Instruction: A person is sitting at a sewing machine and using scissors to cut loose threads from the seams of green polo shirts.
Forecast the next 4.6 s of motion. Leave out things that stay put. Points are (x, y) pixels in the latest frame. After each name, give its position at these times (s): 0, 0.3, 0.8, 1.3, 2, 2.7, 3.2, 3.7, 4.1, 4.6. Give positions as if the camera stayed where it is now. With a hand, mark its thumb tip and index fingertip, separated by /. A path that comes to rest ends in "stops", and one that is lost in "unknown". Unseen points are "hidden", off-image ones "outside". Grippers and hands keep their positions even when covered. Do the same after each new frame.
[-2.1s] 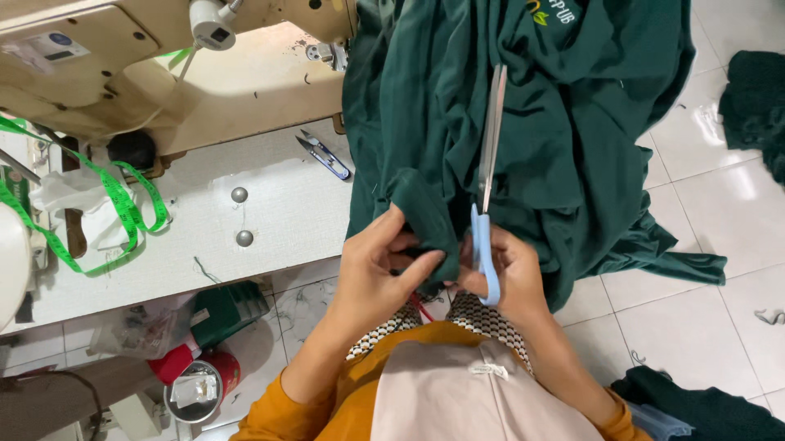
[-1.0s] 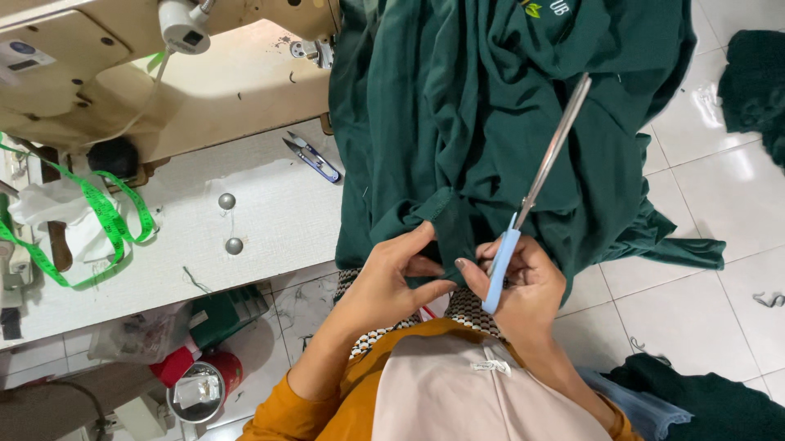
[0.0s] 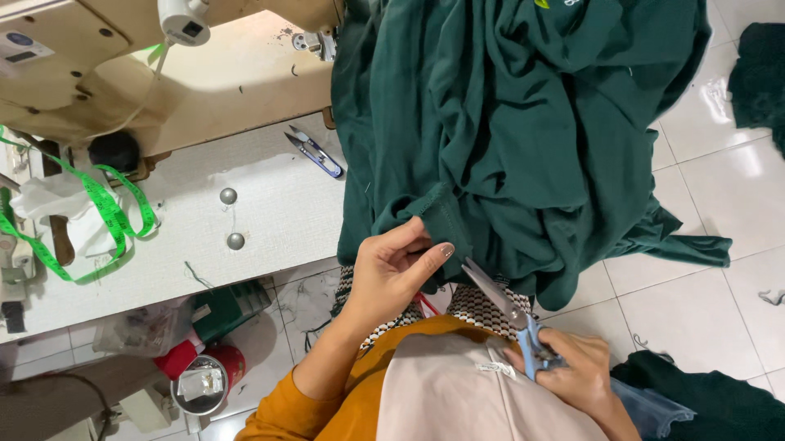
large scissors with light blue handles: (515, 316) (510, 309) (506, 306) (502, 305) (498, 306) (494, 301) (493, 301) (491, 297) stops
left hand: (449, 256)/(422, 267) (450, 259)/(433, 264) (452, 257)/(436, 276) (450, 261)/(453, 271) (448, 264)/(442, 272) (449, 272)/(455, 253) (446, 264)/(450, 252) (454, 270)/(446, 281) (446, 261)/(422, 288) (449, 265)/(416, 293)
right hand: (506, 354)/(538, 348) (496, 350)/(529, 341) (489, 346)/(523, 338) (479, 342)/(517, 337) (483, 342)/(513, 349) (476, 338)/(511, 340) (473, 336)/(507, 341) (465, 339)/(508, 340) (475, 326)/(500, 337) (462, 337)/(506, 342)

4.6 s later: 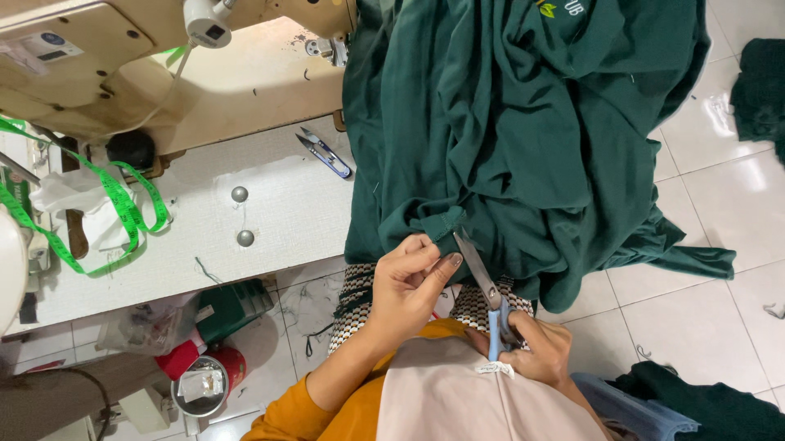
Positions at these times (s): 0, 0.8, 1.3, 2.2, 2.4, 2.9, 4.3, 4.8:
large scissors with light blue handles: (493, 296) (488, 302) (540, 321) (531, 236) (508, 239) (492, 315) (492, 303) (488, 265)
left hand: (458, 263)/(425, 290) (445, 255)/(431, 287) (415, 239)/(418, 224) (465, 276)/(455, 272) (447, 265)/(457, 267) (414, 239)/(418, 236) (387, 266)/(385, 273) (406, 356)/(400, 357)
right hand: (468, 338)/(511, 342) (469, 340)/(491, 345) (595, 402)/(547, 368) (455, 322)/(478, 322) (465, 340)/(481, 314) (533, 410)/(523, 375) (505, 388)/(510, 362) (472, 364)/(483, 334)

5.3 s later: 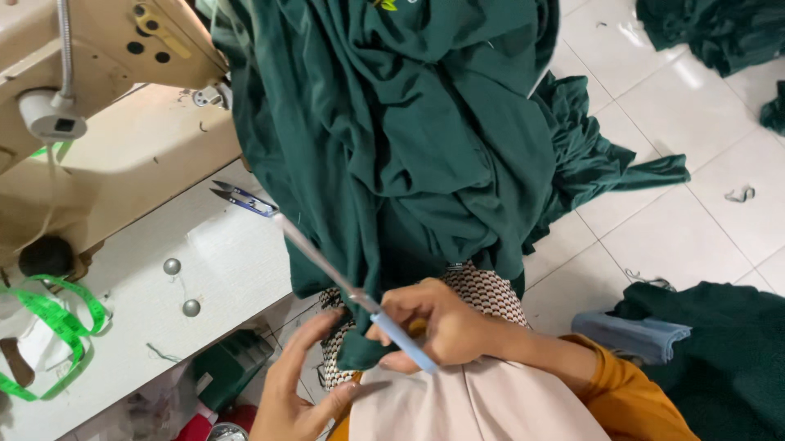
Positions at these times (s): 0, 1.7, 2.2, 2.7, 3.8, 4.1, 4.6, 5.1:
large scissors with light blue handles: (362, 299) (623, 154) (758, 139) (449, 139) outside outside (710, 34) (610, 201)
green long-sleeved polo shirt with logo: (399, 141) (383, 117) (384, 108) (376, 105) (386, 114) (379, 117) stops
left hand: (360, 389)/(339, 325) (241, 377)/(233, 354) (346, 197)/(365, 176) (388, 337)/(383, 249) (415, 339)/(403, 344) (419, 341)/(402, 345) (392, 340)/(388, 340) (365, 346)/(351, 254)
right hand: (381, 371)/(385, 349) (532, 207)/(561, 194) (680, 214)/(701, 209) (427, 298)/(449, 263) (567, 71)/(605, 68) (482, 48)/(499, 13) (598, 108)/(621, 106) (550, 260)/(570, 258)

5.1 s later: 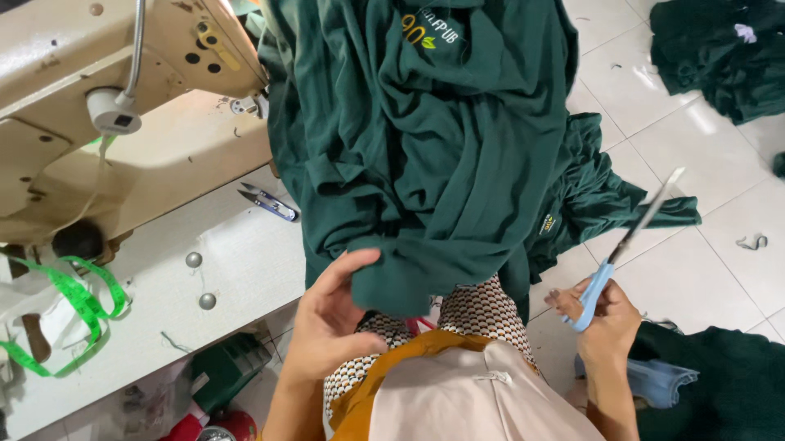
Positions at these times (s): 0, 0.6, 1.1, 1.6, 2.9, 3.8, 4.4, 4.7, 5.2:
large scissors with light blue handles: (619, 250) (467, 262) (464, 244) (504, 232) (506, 203) (477, 236) (501, 290) (542, 182) (484, 215)
green long-sleeved polo shirt with logo: (420, 145) (424, 152) (418, 154) (423, 155) (422, 165) (424, 155) (418, 157) (429, 152) (421, 167)
left hand: (382, 348)/(377, 264) (394, 299)/(377, 268) (398, 288)/(409, 272) (409, 297)/(413, 290) (399, 293)/(415, 307) (423, 342)/(438, 332) (385, 399)/(394, 410) (426, 364)/(439, 365) (425, 326)/(441, 330)
right hand: (558, 299)/(577, 300) (425, 331)/(454, 297) (417, 329)/(446, 297) (448, 311)/(465, 286) (490, 337)/(495, 304) (454, 334)/(463, 299) (512, 434)/(502, 379) (534, 343)/(533, 344) (465, 344)/(474, 304)

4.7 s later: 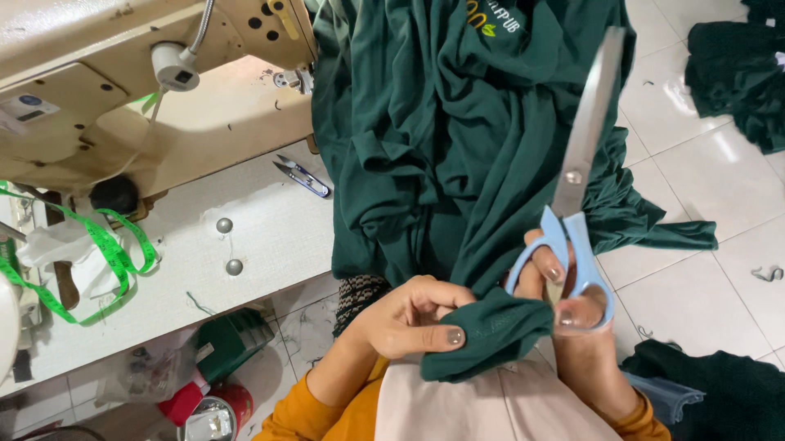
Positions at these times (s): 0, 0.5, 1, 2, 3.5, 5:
large scissors with light blue handles: (573, 184) (521, 206) (504, 223) (547, 184) (595, 154) (590, 183)
green long-sleeved polo shirt with logo: (469, 141) (466, 151) (467, 156) (462, 159) (462, 154) (480, 131)
left hand: (461, 340)/(470, 344) (460, 304)/(475, 310) (450, 284)/(458, 299) (427, 234)/(416, 261) (201, 335)/(149, 375) (459, 235)/(427, 180)
right hand: (550, 342)/(549, 342) (491, 329)/(502, 293) (477, 344)/(492, 310) (486, 289)/(509, 266) (508, 209)/(545, 207) (507, 243)/(535, 241)

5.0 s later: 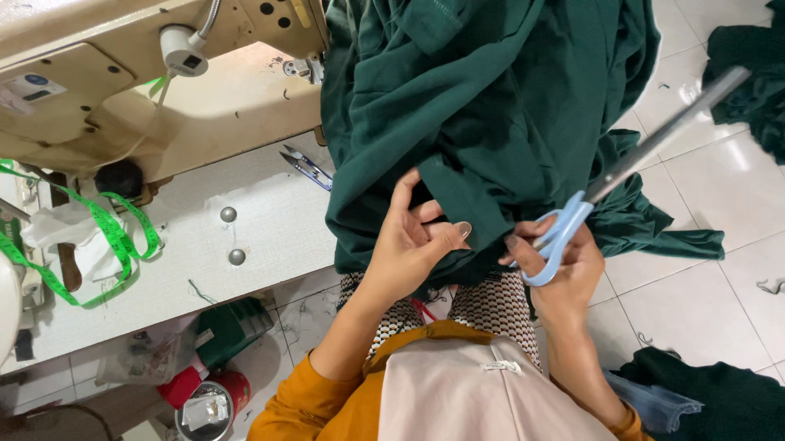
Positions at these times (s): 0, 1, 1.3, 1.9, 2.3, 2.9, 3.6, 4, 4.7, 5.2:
large scissors with light blue handles: (601, 187) (573, 205) (592, 207) (529, 225) (539, 305) (553, 319) (563, 313) (566, 312) (557, 313) (535, 327)
green long-sleeved polo shirt with logo: (491, 129) (482, 133) (484, 135) (479, 138) (470, 142) (475, 151) stops
left hand: (464, 234)/(434, 176) (459, 248)/(443, 224) (460, 248)/(450, 230) (445, 261)/(436, 205) (441, 246)/(445, 220) (448, 263)/(457, 214) (452, 260)/(461, 215) (454, 260)/(463, 216) (457, 261)/(432, 212) (464, 267)/(464, 251)
right hand: (512, 245)/(541, 244) (483, 264)/(507, 262) (494, 247)/(523, 251) (470, 304)/(488, 290) (535, 370)/(548, 348) (554, 352)/(587, 355) (580, 357)/(627, 368) (585, 355)/(640, 370) (569, 354)/(613, 371) (524, 366)/(569, 385)

